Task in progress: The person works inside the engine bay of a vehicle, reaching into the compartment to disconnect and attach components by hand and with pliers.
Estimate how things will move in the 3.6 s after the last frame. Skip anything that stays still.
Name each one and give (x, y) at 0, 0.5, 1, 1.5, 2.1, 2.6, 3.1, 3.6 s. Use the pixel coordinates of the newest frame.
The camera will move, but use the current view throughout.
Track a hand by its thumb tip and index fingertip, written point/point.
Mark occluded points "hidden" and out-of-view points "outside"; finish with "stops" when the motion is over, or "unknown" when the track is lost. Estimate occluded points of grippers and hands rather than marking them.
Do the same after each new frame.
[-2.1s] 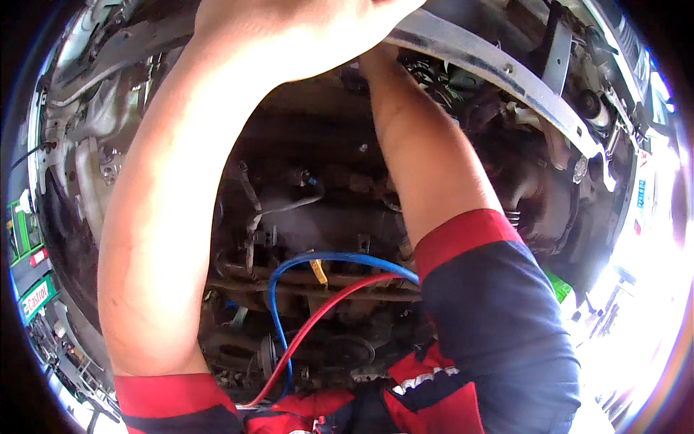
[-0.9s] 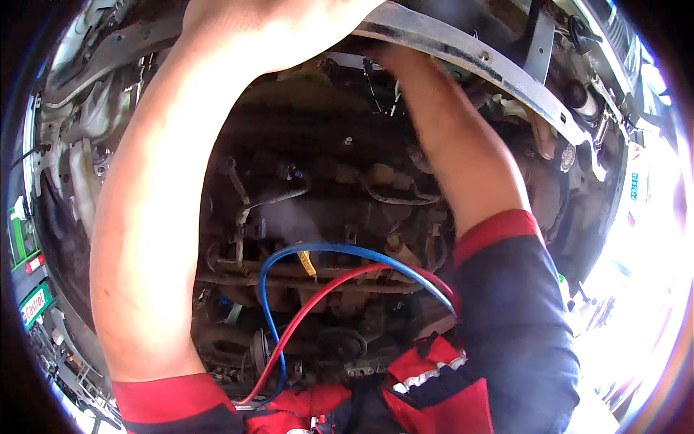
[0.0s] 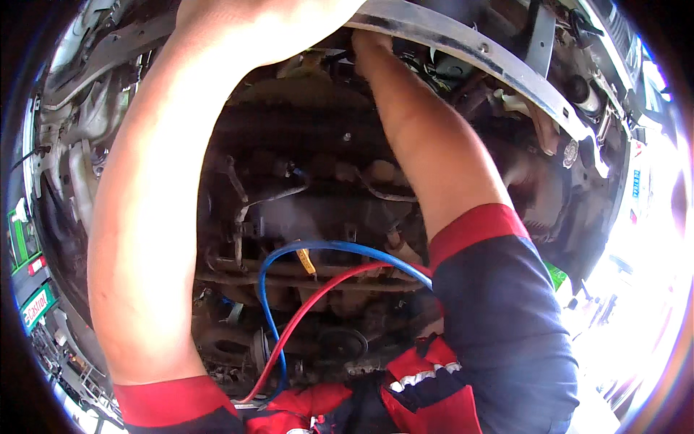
pliers with black and yellow handles: hidden hidden hidden hidden (357, 49) (373, 89) (188, 184) hidden
left hand: outside outside outside outside outside outside (132, 135)/(120, 89) outside
right hand: (341, 34)/(352, 18) (355, 36)/(361, 10) (366, 16)/(377, 15) (364, 12)/(366, 14) (370, 15)/(366, 22) (347, 95)/(329, 74) (299, 270)/(281, 213) (374, 29)/(393, 23)

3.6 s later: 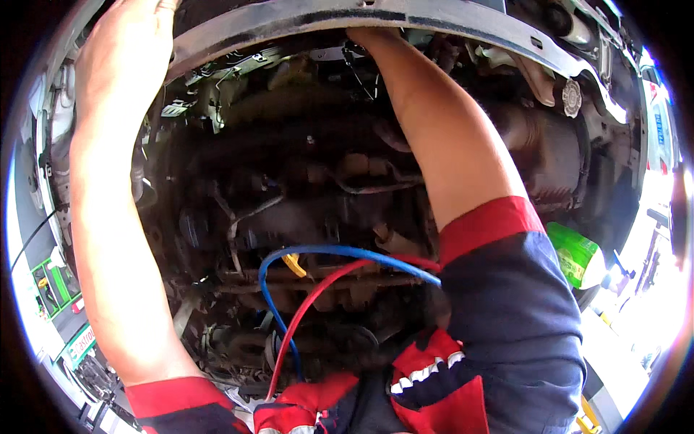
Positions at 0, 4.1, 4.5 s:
right hand: (338, 22)/(356, 10) (409, 47)/(411, 38) (408, 56)/(410, 48)

